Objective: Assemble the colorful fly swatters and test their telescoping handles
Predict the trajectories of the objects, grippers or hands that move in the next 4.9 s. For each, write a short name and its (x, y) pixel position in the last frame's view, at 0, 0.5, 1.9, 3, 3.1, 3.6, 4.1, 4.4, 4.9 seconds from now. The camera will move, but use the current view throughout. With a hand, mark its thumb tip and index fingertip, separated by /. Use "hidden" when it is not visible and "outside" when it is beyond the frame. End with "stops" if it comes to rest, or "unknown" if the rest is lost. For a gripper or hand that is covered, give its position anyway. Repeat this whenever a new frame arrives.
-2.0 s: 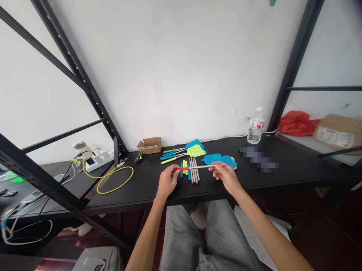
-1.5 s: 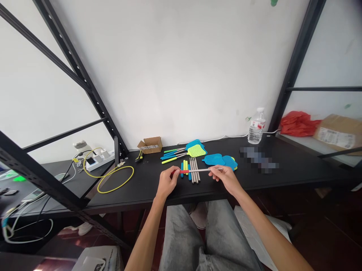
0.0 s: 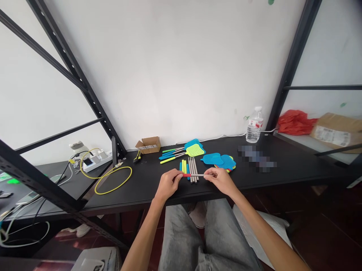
red swatter handle grip: (184, 175) (179, 171) stops
telescoping metal rod: (200, 175) (197, 167) stops
red fly swatter head: hidden hidden (228, 162) (239, 172) (240, 172) (240, 172) (238, 171) (238, 175) (240, 162)
right hand: (205, 175)/(205, 177) (222, 163)/(221, 161) (241, 159)/(237, 158) (239, 161)/(239, 160) (239, 162)/(241, 160) (242, 167)/(239, 165) (239, 169)/(234, 162) (241, 176)/(235, 168) (244, 162)/(244, 154)

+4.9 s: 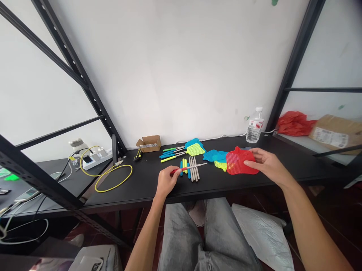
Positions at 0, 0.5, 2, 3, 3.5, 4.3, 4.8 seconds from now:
red fly swatter head: (242, 162) (256, 158) (226, 168) (225, 169) (225, 169) (224, 170) (220, 171)
left hand: (181, 170)/(181, 171) (181, 170)/(181, 171) (182, 171)/(183, 172) (183, 171)/(182, 173) (183, 172)/(182, 172) (182, 172)/(182, 175) (183, 172)/(181, 179)
right hand: (246, 162)/(245, 154) (258, 151)/(265, 140) (225, 160)/(227, 154) (224, 161)/(225, 157) (223, 161)/(225, 158) (222, 162)/(225, 159) (219, 164)/(222, 160)

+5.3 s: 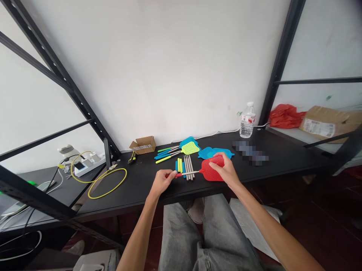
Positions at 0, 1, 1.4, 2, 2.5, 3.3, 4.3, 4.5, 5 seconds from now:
red swatter handle grip: (174, 175) (173, 173) (161, 152) (166, 159) (163, 163) stops
telescoping metal rod: (191, 173) (190, 172) (173, 146) (175, 154) stops
red fly swatter head: (213, 169) (212, 169) (189, 136) (190, 149) stops
blue swatter handle grip: (176, 167) (176, 167) (176, 167) (176, 167) (175, 168) (182, 168) (183, 166) (183, 166) (187, 169)
telescoping metal rod: (192, 167) (192, 167) (192, 167) (192, 167) (192, 167) (208, 159) (207, 160) (207, 160) (204, 164)
left hand: (177, 172)/(176, 180) (179, 175)/(179, 173) (163, 153)/(164, 152) (169, 158)/(167, 159) (175, 168)/(172, 171) (180, 172)/(181, 170) (179, 168)/(185, 163) (180, 168)/(185, 163) (184, 171)/(189, 165)
right hand: (212, 162)/(214, 158) (213, 161)/(214, 156) (213, 161)/(213, 156) (213, 162)/(210, 159) (195, 168)/(198, 171) (203, 160)/(202, 160) (205, 157)/(204, 160) (204, 158)/(203, 161) (198, 165)/(196, 165)

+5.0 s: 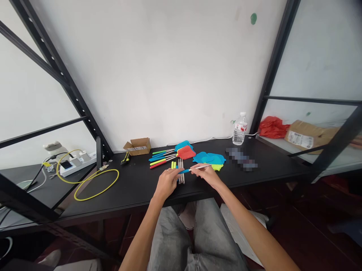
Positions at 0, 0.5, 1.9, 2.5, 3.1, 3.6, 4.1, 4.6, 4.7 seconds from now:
blue swatter handle grip: (183, 172) (181, 171) (174, 167) stops
telescoping metal rod: (199, 168) (197, 165) (189, 159) (188, 159) (189, 163) (191, 164) stops
blue fly swatter head: (203, 157) (203, 157) (202, 157) (203, 151) (213, 161) stops
left hand: (179, 174)/(185, 169) (177, 174)/(183, 168) (171, 170)/(176, 165) (171, 170)/(175, 165) (170, 170)/(176, 166) (170, 170)/(176, 166) (171, 170)/(177, 166) stops
right hand: (193, 168)/(191, 169) (197, 164)/(196, 167) (199, 161)/(208, 152) (204, 153)/(207, 152) (216, 161)/(217, 162) stops

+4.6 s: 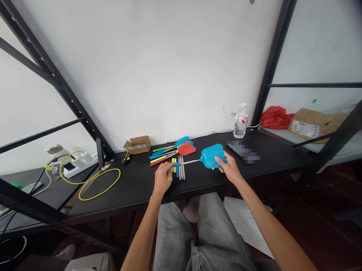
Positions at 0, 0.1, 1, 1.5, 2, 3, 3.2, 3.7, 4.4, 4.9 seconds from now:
blue swatter handle grip: (175, 165) (175, 165) (157, 155) (160, 155) (155, 159) stops
telescoping metal rod: (191, 162) (191, 162) (169, 149) (170, 150) (170, 154) stops
blue fly swatter head: (213, 157) (213, 157) (184, 142) (185, 144) (186, 150) stops
telescoping metal rod: (184, 169) (184, 169) (184, 169) (184, 169) (184, 169) (184, 169) (185, 168) (199, 158) (198, 160) (196, 162)
left hand: (172, 168)/(177, 164) (172, 168)/(178, 164) (158, 157)/(158, 154) (159, 158)/(160, 157) (170, 167)/(168, 169) (170, 169)/(168, 171) (169, 171)/(167, 172) (166, 173)/(167, 169) (165, 175)/(168, 172) (165, 176)/(168, 173)
right hand: (216, 157)/(217, 158) (216, 157)/(217, 158) (218, 154)/(214, 153) (218, 155)/(214, 155) (205, 158)/(203, 160) (184, 169)/(187, 172) (185, 169)/(188, 172) (195, 159)/(195, 160) (198, 159)/(197, 160) (196, 160)/(194, 162)

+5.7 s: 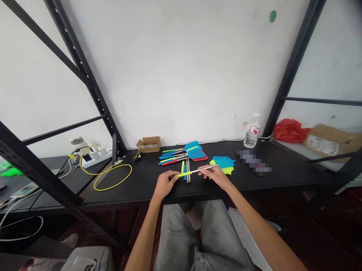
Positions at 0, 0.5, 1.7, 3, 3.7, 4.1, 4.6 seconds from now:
neon yellow swatter handle grip: (183, 175) (182, 173) (181, 174) (175, 172) stops
telescoping metal rod: (203, 169) (201, 168) (198, 170) (194, 167) stops
neon yellow fly swatter head: (225, 169) (225, 169) (225, 169) (222, 164) (210, 171) stops
right hand: (202, 169)/(198, 169) (205, 167)/(203, 165) (203, 169)/(201, 170) (237, 154)/(238, 156) (209, 160)/(206, 163) stops

